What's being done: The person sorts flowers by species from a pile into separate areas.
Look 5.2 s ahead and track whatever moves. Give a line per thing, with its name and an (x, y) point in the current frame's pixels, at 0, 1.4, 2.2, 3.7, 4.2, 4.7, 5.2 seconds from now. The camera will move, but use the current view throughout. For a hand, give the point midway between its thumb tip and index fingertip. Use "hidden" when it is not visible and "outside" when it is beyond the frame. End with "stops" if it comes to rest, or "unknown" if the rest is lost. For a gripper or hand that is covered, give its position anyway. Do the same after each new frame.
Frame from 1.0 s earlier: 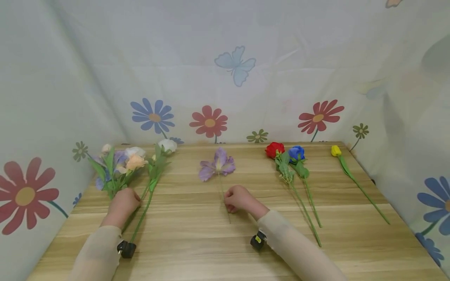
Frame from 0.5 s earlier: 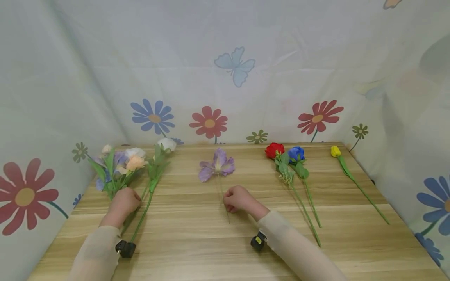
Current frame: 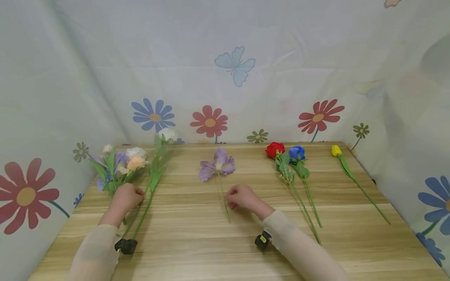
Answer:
white rose: (155, 168) (204, 153) (215, 155) (279, 167) (294, 172) (295, 177) (296, 181)
left hand: (141, 194) (200, 179) (213, 182) (147, 199) (141, 206) (141, 210) (141, 213)
right hand: (222, 197) (212, 179) (212, 177) (280, 185) (300, 190) (303, 194) (303, 197)

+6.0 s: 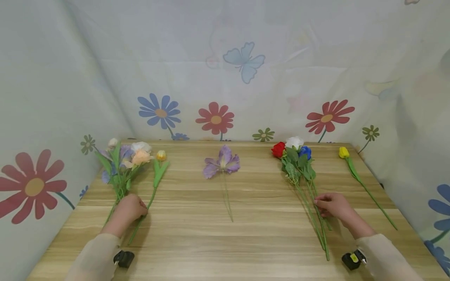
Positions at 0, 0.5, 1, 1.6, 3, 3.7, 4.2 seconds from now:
yellow-orange tulip: (155, 193) (152, 191) (153, 184) (178, 162) (222, 151) (229, 154) (239, 156)
left hand: (142, 211) (141, 208) (146, 199) (172, 183) (217, 176) (224, 180) (216, 184)
right hand: (309, 198) (310, 198) (313, 191) (282, 178) (222, 166) (223, 166) (236, 165)

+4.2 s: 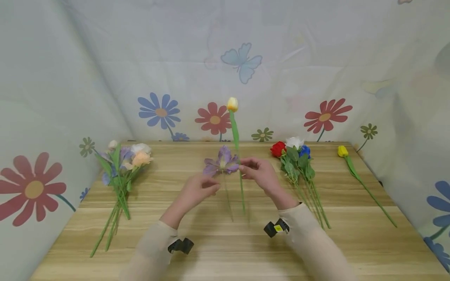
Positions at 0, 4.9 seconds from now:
yellow-orange tulip: (238, 156) (352, 191)
cream white tulip: (118, 176) (105, 172)
left hand: (215, 184) (103, 189)
right hand: (235, 164) (346, 178)

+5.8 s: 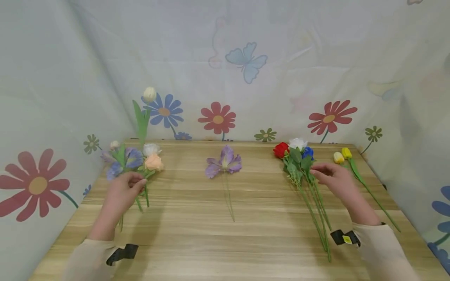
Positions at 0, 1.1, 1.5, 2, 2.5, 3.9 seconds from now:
cream white tulip: (144, 148) (205, 141) (222, 144) (229, 147) (231, 148) (328, 163)
left hand: (144, 179) (201, 176) (217, 180) (224, 182) (226, 183) (122, 190)
right hand: (304, 168) (240, 164) (227, 165) (224, 165) (225, 166) (324, 174)

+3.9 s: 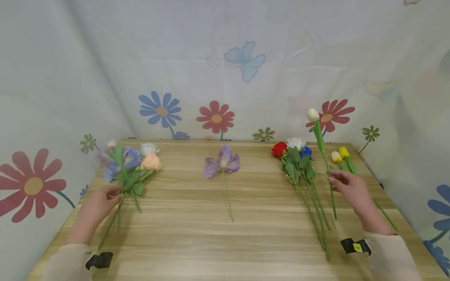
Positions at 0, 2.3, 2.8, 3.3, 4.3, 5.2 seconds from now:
cream white tulip: (326, 162) hidden (351, 201) stops
blue iris: (122, 167) (123, 167) (120, 157) (136, 148) (174, 133) (213, 131)
left hand: (120, 190) (111, 203) (113, 195) (126, 193) (169, 182) (206, 179)

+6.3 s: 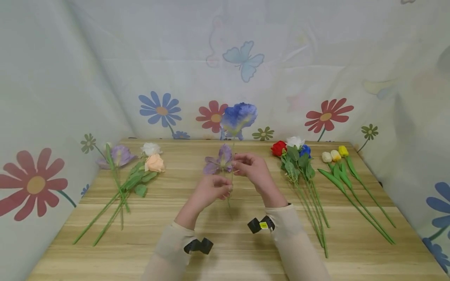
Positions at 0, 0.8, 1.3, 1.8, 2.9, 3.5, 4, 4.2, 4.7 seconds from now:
blue iris: (236, 134) (244, 147) (241, 159) (238, 170) stops
pale pinkish-white tulip: (116, 177) (116, 177) (116, 177) (116, 177) (116, 177) (115, 177) (114, 171) (112, 168) (121, 160)
left hand: (227, 185) (212, 184) (198, 191) (174, 190) (112, 180) (118, 185) (114, 181) (113, 178) (125, 174)
right hand: (229, 159) (238, 170) (238, 180) (238, 188) (237, 189) (238, 190) (242, 186) (245, 183) (252, 173)

